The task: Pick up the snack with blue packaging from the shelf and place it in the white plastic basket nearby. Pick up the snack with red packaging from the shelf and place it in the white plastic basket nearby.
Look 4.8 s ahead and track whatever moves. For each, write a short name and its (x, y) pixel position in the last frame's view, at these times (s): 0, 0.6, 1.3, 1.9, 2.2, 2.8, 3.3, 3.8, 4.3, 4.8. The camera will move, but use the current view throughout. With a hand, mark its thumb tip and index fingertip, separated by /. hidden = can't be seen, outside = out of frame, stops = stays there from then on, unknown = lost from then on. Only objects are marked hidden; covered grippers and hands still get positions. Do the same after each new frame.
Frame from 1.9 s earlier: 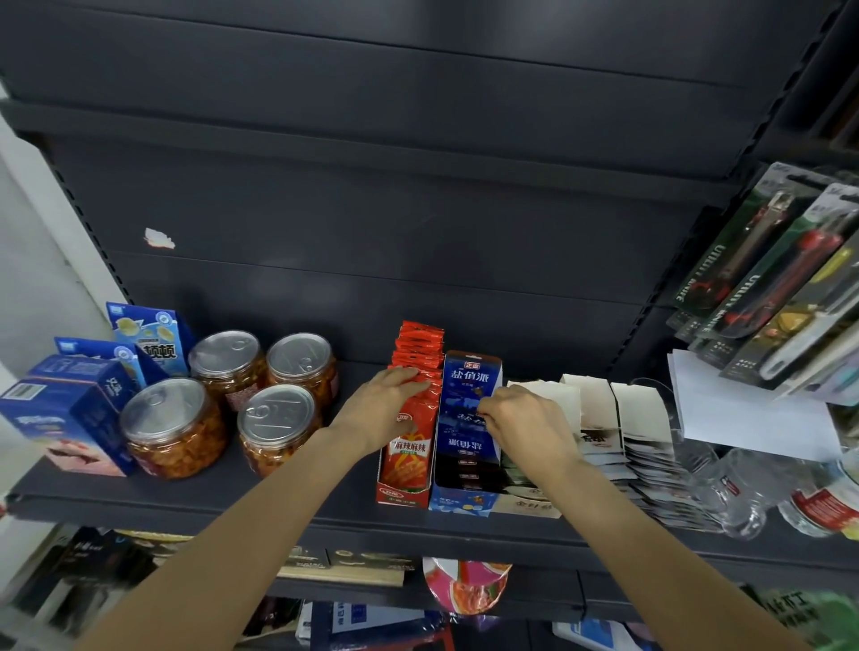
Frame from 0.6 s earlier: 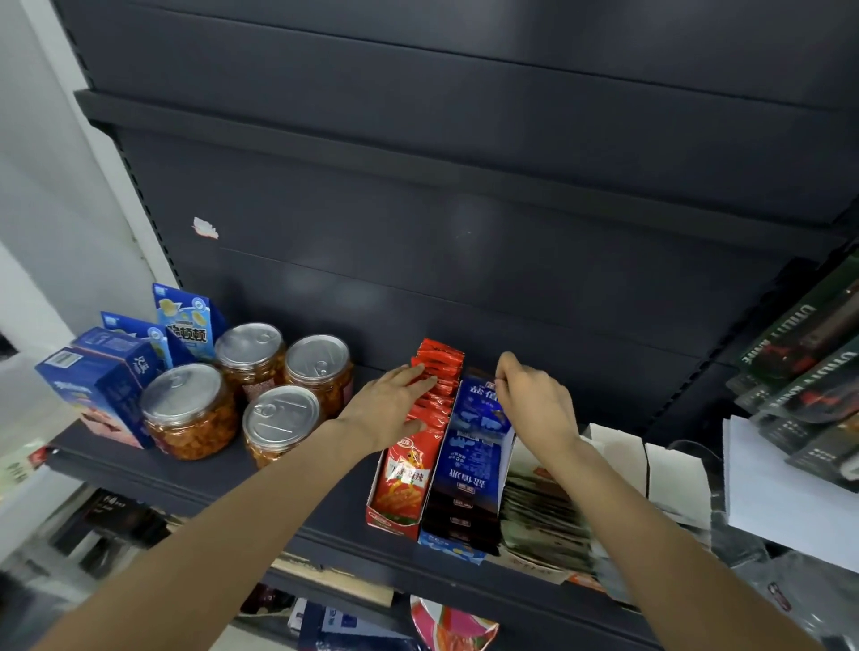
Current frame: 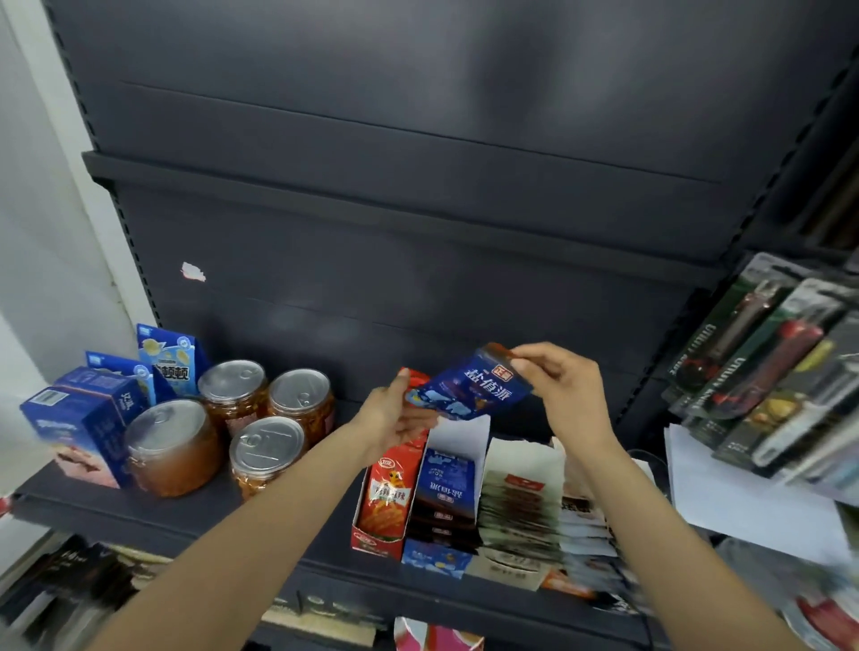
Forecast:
blue snack packet: (470, 385) (453, 411) (458, 417) (479, 439) (455, 463) (468, 445) (450, 474) stops
left hand: (411, 373)/(427, 400) (407, 406)/(410, 364) (410, 405)/(416, 372) (429, 420)/(430, 417) (404, 469)/(416, 418) (444, 443)/(440, 426) (420, 451)/(427, 403) (405, 473)/(417, 413) (402, 459)/(410, 406) (382, 468)/(400, 431)
right hand: (515, 360)/(509, 359) (517, 417)/(512, 386) (539, 424)/(516, 393) (538, 449)/(532, 441) (511, 501)/(495, 476) (497, 438)/(494, 420) (466, 462)/(456, 448) (474, 456)/(468, 429) (469, 474)/(469, 448) (426, 448)/(409, 415)

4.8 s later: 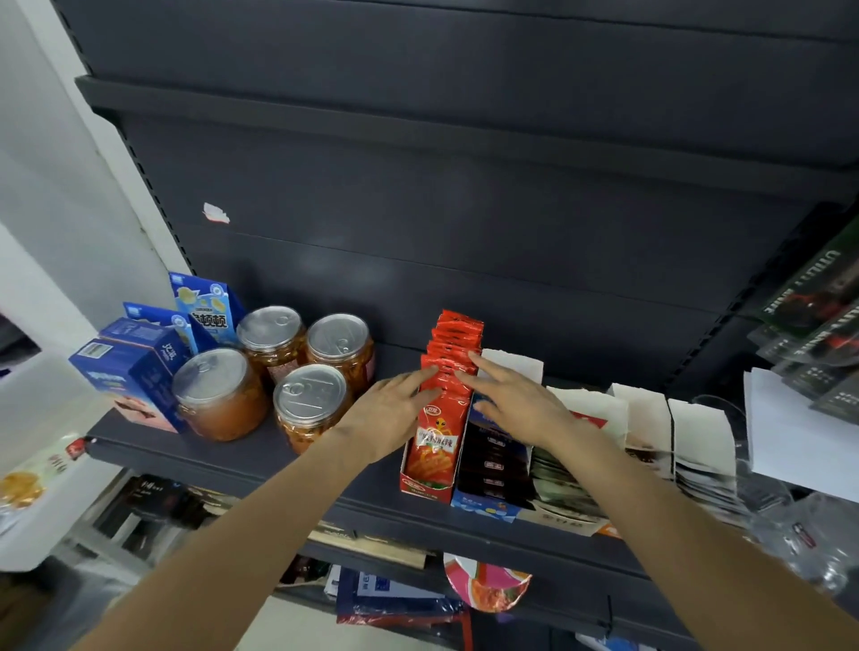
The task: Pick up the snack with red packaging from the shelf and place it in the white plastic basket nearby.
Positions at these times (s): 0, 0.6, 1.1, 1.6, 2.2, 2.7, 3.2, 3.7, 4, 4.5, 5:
red snack packet: (434, 447) (426, 439) (418, 392) (438, 414) (423, 398) (429, 444) (424, 490) (428, 501) (438, 489) (429, 497) (430, 498)
red snack packet: hidden hidden (487, 501) (487, 501) (487, 501) (487, 501) (487, 501) (477, 468) (462, 490) (468, 479) (483, 508)
left hand: (427, 418)/(444, 379) (414, 398)/(416, 391) (357, 379)/(362, 373) (376, 434)/(369, 385) (362, 394)/(355, 385) (405, 415)/(415, 407) (410, 505)/(419, 483) (423, 430)/(412, 394) (461, 510)/(446, 471) (430, 512)/(428, 482) (424, 419)/(427, 392)
right hand: (474, 398)/(454, 363) (471, 396)/(453, 364) (462, 362)/(443, 386) (484, 399)/(489, 361) (476, 370)/(462, 385) (465, 418)/(459, 369) (463, 406)/(455, 390) (463, 384)/(454, 382) (458, 406)/(449, 411) (468, 394)/(463, 392) (461, 398)/(454, 396)

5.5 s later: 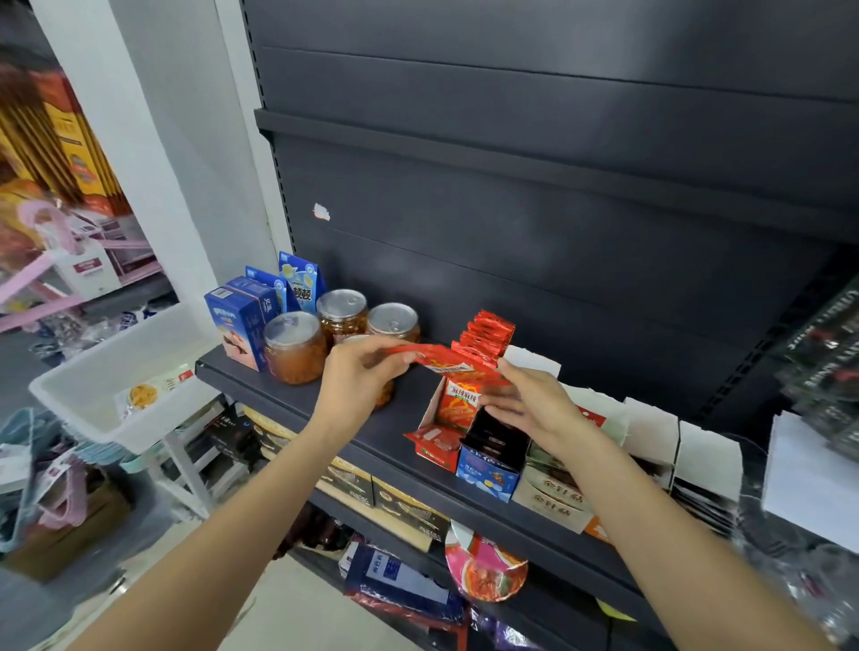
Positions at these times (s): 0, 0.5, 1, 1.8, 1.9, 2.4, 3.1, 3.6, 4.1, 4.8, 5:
red snack packet: (447, 362) (460, 375) (422, 405) (443, 417) (444, 419) (443, 431) stops
red snack packet: (460, 403) (460, 403) (460, 403) (458, 381) (458, 383) (457, 378) (451, 328) (458, 345) (459, 352) (439, 370) (434, 377)
left hand: (409, 356)/(418, 343) (419, 402)/(429, 368) (415, 407)/(423, 390) (423, 410)/(432, 404) (429, 411)/(436, 406) (417, 432)/(423, 425) (422, 314)/(422, 313) (399, 329)/(413, 318) (406, 360)/(413, 331) (398, 365)/(404, 356) (397, 364)/(405, 357)
right hand: (494, 362)/(481, 376) (510, 356)/(514, 341) (506, 362)/(506, 341) (483, 372)/(482, 360) (481, 372)/(478, 367) (486, 359)/(482, 360) (488, 352)/(495, 354) (508, 336)/(494, 351) (515, 348)/(516, 324) (482, 361)/(483, 356) (488, 365)/(489, 345)

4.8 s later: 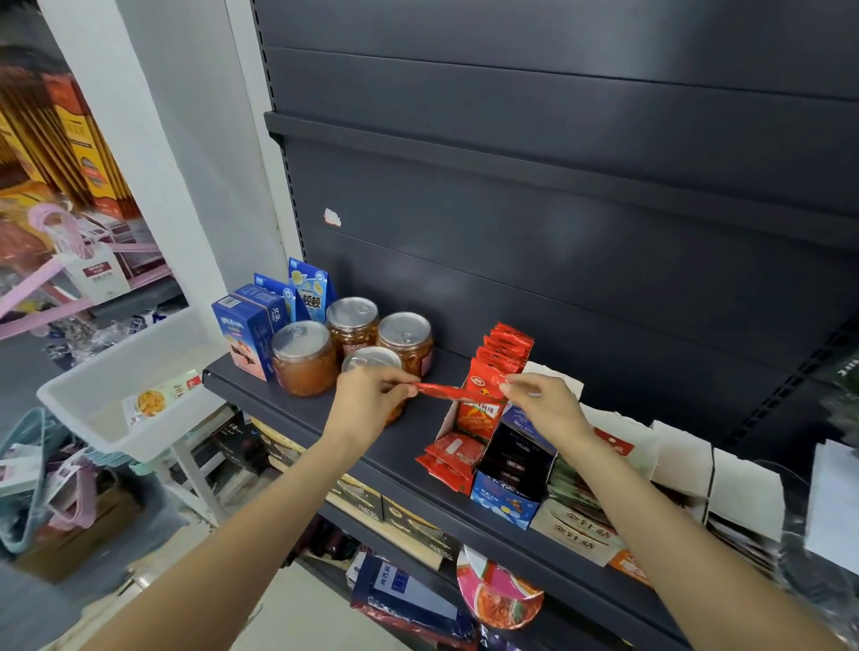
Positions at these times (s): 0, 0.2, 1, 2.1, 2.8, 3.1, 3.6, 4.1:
red snack packet: (456, 393) (450, 400) (464, 440) stops
red snack packet: (479, 408) (479, 408) (479, 401) (469, 356) (426, 364) (410, 362) (416, 363) (436, 353)
left hand: (413, 386)/(419, 377) (411, 384)/(420, 376) (442, 442)/(448, 436) (433, 336)/(435, 332) (372, 340)/(396, 327) (362, 362)/(378, 326) (376, 352)/(386, 332) (408, 318)/(404, 331)
right hand: (501, 382)/(502, 375) (507, 385)/(508, 363) (500, 385)/(499, 385) (512, 379)/(515, 369) (485, 380)/(498, 362) (478, 378)/(488, 351) (487, 377)/(493, 366) (485, 376)/(478, 383)

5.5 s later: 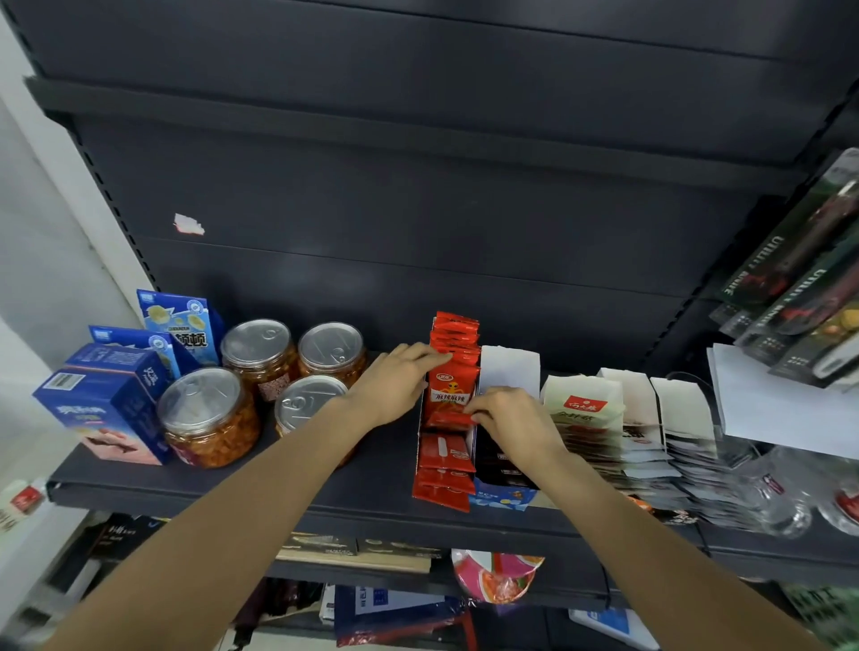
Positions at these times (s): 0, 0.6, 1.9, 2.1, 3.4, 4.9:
red snack packet: (452, 385) (439, 373) (381, 392) (386, 384) (406, 384) (407, 390)
left hand: (426, 378)/(450, 347) (410, 333)/(413, 335) (321, 353)/(325, 351) (324, 343)/(328, 340) (331, 376)/(327, 341) (359, 380)/(357, 372)
right hand: (472, 410)/(460, 406) (467, 422)/(458, 416) (461, 460)/(457, 444) (461, 452)/(459, 435) (479, 382)/(481, 364) (480, 381)/(472, 389)

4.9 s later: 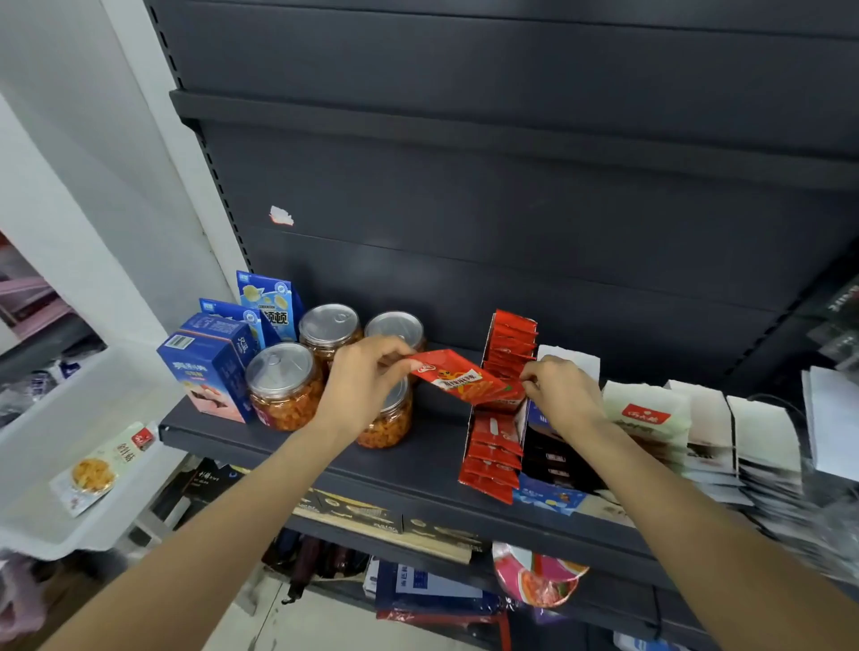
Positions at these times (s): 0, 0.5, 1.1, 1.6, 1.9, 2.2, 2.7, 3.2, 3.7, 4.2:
red snack packet: (460, 377) (499, 425) (504, 410) (500, 424) stops
red snack packet: hidden (507, 383) (509, 366) (505, 374) (508, 370) (508, 373) (497, 370) (467, 326) (461, 324) (455, 326)
left hand: (417, 363)/(416, 356) (481, 427)/(488, 416) (486, 406)/(491, 400) (488, 433)/(483, 427) (490, 399)/(489, 396) (504, 349)/(511, 333) (475, 345)/(480, 344) (432, 304)/(432, 303) (422, 301)/(419, 301) (411, 303)/(408, 301)
right hand: (534, 379)/(525, 386) (533, 360)/(529, 364) (535, 326)/(534, 332) (529, 340)/(530, 343) (532, 333)/(536, 337) (525, 344)/(524, 344) (519, 342)/(516, 343) (525, 338)/(527, 329) (518, 347)/(525, 331) (520, 363)/(527, 352)

